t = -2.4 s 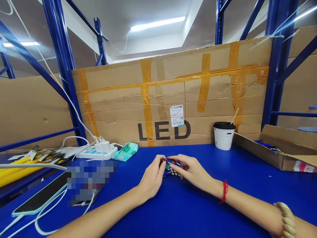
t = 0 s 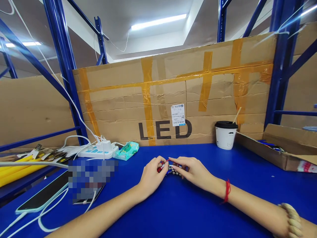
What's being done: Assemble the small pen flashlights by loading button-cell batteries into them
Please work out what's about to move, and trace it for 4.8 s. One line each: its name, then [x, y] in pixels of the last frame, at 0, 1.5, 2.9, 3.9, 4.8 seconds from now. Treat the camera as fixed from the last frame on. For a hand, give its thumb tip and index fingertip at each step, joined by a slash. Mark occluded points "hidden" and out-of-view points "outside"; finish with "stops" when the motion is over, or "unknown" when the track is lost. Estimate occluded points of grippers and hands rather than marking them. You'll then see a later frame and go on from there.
red pen flashlight body: [160, 167] [164, 166] [165, 169] [168, 171] [167, 172]
red flashlight end cap: [168, 161] [173, 157] [173, 154] [173, 153] hidden
left hand: [167, 163]/[166, 167] [169, 164]/[171, 164] [171, 167]/[173, 163] [173, 170]/[174, 166] [171, 169]/[172, 166]
right hand: [172, 167]/[166, 160] [175, 160]/[173, 163] [177, 157]/[171, 155] [178, 156]/[171, 153] [177, 156]/[177, 161]

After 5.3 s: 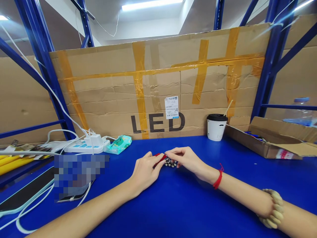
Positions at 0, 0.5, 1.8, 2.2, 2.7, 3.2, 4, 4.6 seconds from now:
red pen flashlight body: [160, 157] [159, 159] [162, 169] [159, 167] [155, 164] stops
bunch of red, green and blue pen flashlights: hidden hidden [159, 166] [158, 160] [155, 160] [155, 160] [153, 159] hidden
left hand: [163, 160]/[165, 159] [163, 158]/[164, 153] [165, 169]/[168, 166] [163, 168]/[163, 154] [156, 161]/[158, 152] [155, 160]/[158, 157] [155, 160]/[156, 159] [155, 161]/[156, 159]
right hand: [165, 153]/[164, 157] [171, 146]/[168, 146] [169, 157]/[167, 160] [166, 167]/[164, 169] [165, 176]/[161, 170] [165, 169]/[158, 167] [170, 159]/[169, 158] [170, 160]/[169, 161]

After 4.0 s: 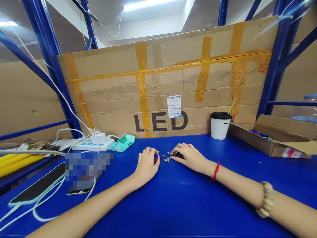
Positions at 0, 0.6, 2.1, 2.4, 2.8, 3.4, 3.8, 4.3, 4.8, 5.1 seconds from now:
red pen flashlight body: [156, 160] [156, 161] [156, 162] [156, 162] [156, 161] [155, 161] [159, 160] [162, 156] [160, 152] [163, 153]
bunch of red, green and blue pen flashlights: [156, 157] hidden [149, 153] stops
left hand: [157, 158]/[159, 156] [158, 158]/[159, 157] [158, 160]/[158, 154] [158, 160]/[158, 154] [157, 159]/[159, 156] [157, 158]/[157, 158] [164, 160]/[163, 160] [167, 157]/[169, 156] [162, 153]/[167, 145] [165, 155]/[169, 155]
right hand: [172, 156]/[172, 156] [173, 158]/[171, 159] [171, 157]/[166, 153] [168, 163]/[162, 157] [171, 156]/[168, 156] [173, 156]/[174, 156] [174, 158]/[175, 155] [174, 157]/[173, 158] [172, 154]/[172, 155] [170, 150]/[169, 149]

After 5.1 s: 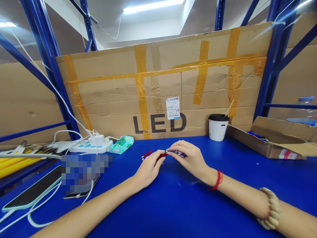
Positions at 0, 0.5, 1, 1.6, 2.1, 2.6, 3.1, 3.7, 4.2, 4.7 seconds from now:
red pen flashlight body: [162, 155] [161, 155] [162, 156] [158, 155] [165, 160] [165, 162] [163, 158] [158, 156] [164, 161] [164, 161]
left hand: [164, 157]/[168, 157] [163, 156]/[166, 158] [162, 157]/[166, 156] [161, 155]/[163, 153] [168, 162]/[172, 160] [169, 163]/[171, 162] [167, 159]/[167, 161] [161, 156]/[162, 156] [167, 162]/[170, 164] [169, 163]/[170, 163]
right hand: [169, 152]/[167, 152] [169, 155]/[165, 156] [168, 156]/[167, 155] [176, 161]/[178, 161] [174, 161]/[174, 162] [171, 164]/[172, 163] [171, 151]/[167, 151] [167, 160]/[164, 148] [168, 163]/[165, 156] [170, 160]/[171, 162]

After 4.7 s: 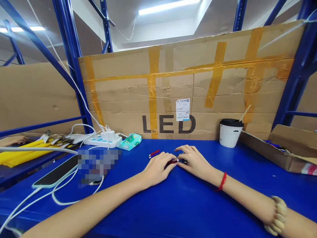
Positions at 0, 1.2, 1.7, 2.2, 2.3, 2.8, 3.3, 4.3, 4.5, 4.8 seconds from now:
red pen flashlight body: [171, 161] [168, 158] [169, 157] [170, 157] [170, 157] [174, 165] [175, 170] [173, 167] [172, 166] [170, 166]
silver button-cell battery: hidden hidden [181, 155] [176, 154] [175, 154] [179, 163] [180, 171] [178, 166] hidden hidden
left hand: [176, 164]/[177, 163] [172, 158]/[173, 158] [172, 158]/[173, 158] [172, 158]/[174, 158] [171, 158]/[175, 158] [176, 168]/[179, 169] [176, 171]/[179, 174] [177, 169]/[180, 171] [177, 168]/[179, 170] [176, 165]/[177, 168]
right hand: [177, 161]/[177, 163] [181, 158]/[182, 154] [184, 156]/[182, 155] [178, 152]/[176, 153] [178, 153]/[176, 154] [178, 163]/[180, 163] [179, 169]/[181, 170] [177, 164]/[183, 176] [177, 163]/[181, 174] [176, 163]/[180, 172]

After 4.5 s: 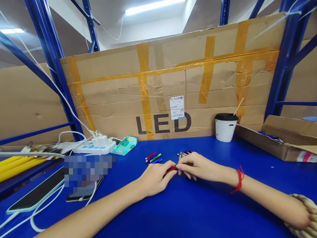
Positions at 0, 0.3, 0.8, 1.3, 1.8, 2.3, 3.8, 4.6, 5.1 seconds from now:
red pen flashlight body: [171, 169] [169, 169] [168, 165] [167, 166] [168, 165] [169, 166] [171, 166] [168, 162] [168, 162]
silver button-cell battery: hidden hidden hidden hidden hidden hidden hidden [181, 166] [173, 160]
left hand: [176, 171]/[178, 172] [174, 168]/[176, 170] [173, 165]/[173, 165] [173, 164]/[172, 163] [174, 166]/[174, 165] [175, 167]/[175, 165] [176, 168]/[178, 166] [173, 164]/[173, 164] [173, 163]/[174, 167]
right hand: [176, 165]/[181, 176] [174, 165]/[180, 174] [188, 144]/[189, 146] [209, 154]/[214, 152] [201, 167]/[203, 161] [205, 173]/[205, 171] [190, 161]/[191, 163] [182, 163]/[183, 167] [178, 158]/[173, 157]

